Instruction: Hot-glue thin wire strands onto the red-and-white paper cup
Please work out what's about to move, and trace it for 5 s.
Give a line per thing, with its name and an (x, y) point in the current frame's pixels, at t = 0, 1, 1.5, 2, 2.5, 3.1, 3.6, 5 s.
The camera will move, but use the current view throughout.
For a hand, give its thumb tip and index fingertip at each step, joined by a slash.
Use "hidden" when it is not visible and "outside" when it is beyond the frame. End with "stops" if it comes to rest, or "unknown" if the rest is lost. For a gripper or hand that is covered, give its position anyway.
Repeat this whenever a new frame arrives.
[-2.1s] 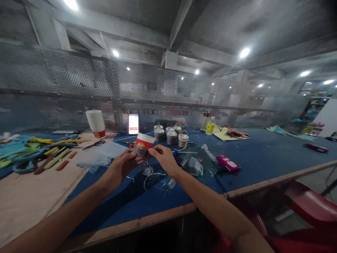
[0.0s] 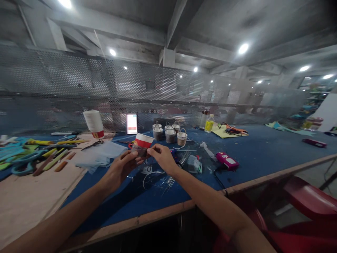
right hand: (147, 150)/(149, 154) (145, 149)/(147, 156) (146, 151)/(147, 155) (145, 151)/(147, 156) (145, 151)/(148, 155) (146, 149)/(146, 155) (142, 154)/(141, 157) (170, 154)/(176, 156)

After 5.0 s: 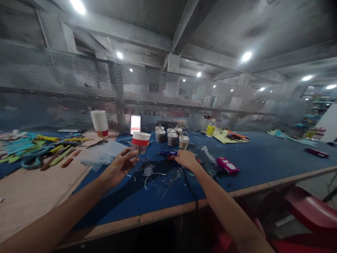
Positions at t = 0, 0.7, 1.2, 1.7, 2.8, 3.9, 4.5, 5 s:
blue hot glue gun: (170, 154) (171, 137) (165, 137) (160, 151) stops
right hand: (171, 157)/(178, 159) (173, 141)/(171, 146) (160, 146)/(158, 146) (155, 158)/(158, 157) (155, 157)/(160, 158) (156, 156)/(161, 157) stops

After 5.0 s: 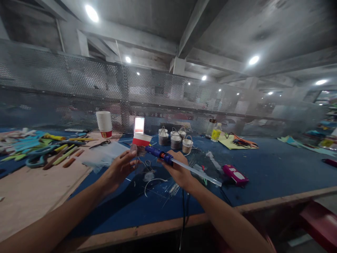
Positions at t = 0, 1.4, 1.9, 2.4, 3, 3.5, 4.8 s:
blue hot glue gun: (162, 155) (163, 154) (163, 155) (163, 154) (164, 154) (172, 141) (179, 159)
right hand: (159, 159)/(164, 161) (161, 160)/(165, 161) (161, 159)/(165, 162) (161, 160)/(165, 161) (163, 159)/(166, 161) (168, 147)/(169, 153) (143, 160)/(144, 159)

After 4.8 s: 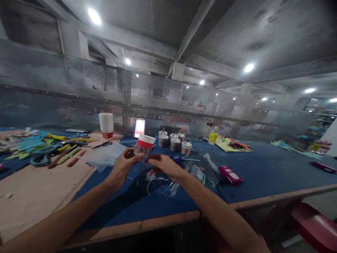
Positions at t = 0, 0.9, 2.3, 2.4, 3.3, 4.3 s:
red-and-white paper cup: (144, 145) (146, 146) (149, 148) stops
thin wire strand: (147, 164) (153, 156) (155, 156) stops
left hand: (143, 154)/(138, 151) (145, 155)/(141, 152) (144, 155)/(148, 153) (144, 155)/(148, 153) (147, 157)/(151, 154) (149, 159)/(151, 155)
right hand: (147, 160)/(147, 159) (156, 151)/(156, 156) (156, 152)/(157, 157) stops

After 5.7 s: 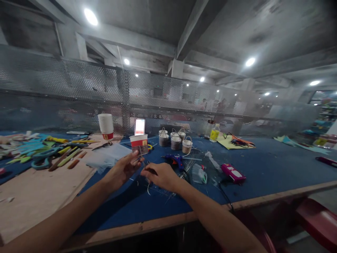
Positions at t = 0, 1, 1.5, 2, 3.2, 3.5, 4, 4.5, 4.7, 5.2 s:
red-and-white paper cup: (139, 145) hidden hidden (126, 131) (116, 133) (102, 138) (131, 141) (144, 142) (144, 143) (136, 141)
thin wire strand: (142, 167) (143, 168) (147, 162) (147, 163) (148, 142) (150, 140) (146, 148) (146, 157) (143, 160) (142, 169)
right hand: (141, 173)/(142, 175) (157, 186)/(160, 190) (175, 175)/(180, 180) (156, 166)/(159, 173) (167, 147)/(173, 155) (187, 133)/(192, 145) (152, 148)/(152, 148) (145, 156)/(146, 159) (142, 160)/(142, 160) (173, 151)/(176, 153)

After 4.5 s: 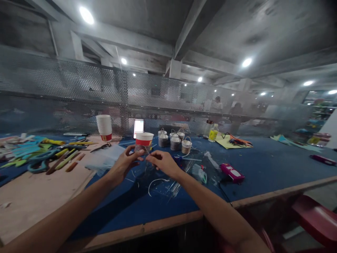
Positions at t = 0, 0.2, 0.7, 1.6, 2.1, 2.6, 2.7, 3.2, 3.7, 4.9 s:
red-and-white paper cup: (144, 143) (144, 144) (137, 142) (134, 145) (136, 147) (141, 148) stops
blue hot glue gun: (179, 160) (179, 160) (179, 160) (173, 141) (165, 147) (161, 159) stops
thin wire strand: (146, 158) (144, 162) (143, 170) stops
left hand: (145, 151)/(141, 148) (145, 153)/(142, 149) (138, 149)/(136, 148) (133, 151)/(135, 150) (135, 154)/(137, 152) (138, 157)/(139, 154) (138, 157)/(139, 154) (139, 158)/(138, 154) (138, 157)/(138, 155) (138, 155)/(140, 152)
right hand: (145, 158)/(147, 160) (142, 162)/(142, 162) (173, 151)/(176, 153) (175, 146)/(175, 148) (159, 156)/(159, 156) (156, 167)/(160, 167) (156, 168)/(161, 167) (156, 167)/(161, 167) (157, 167)/(161, 167) (159, 166)/(164, 167)

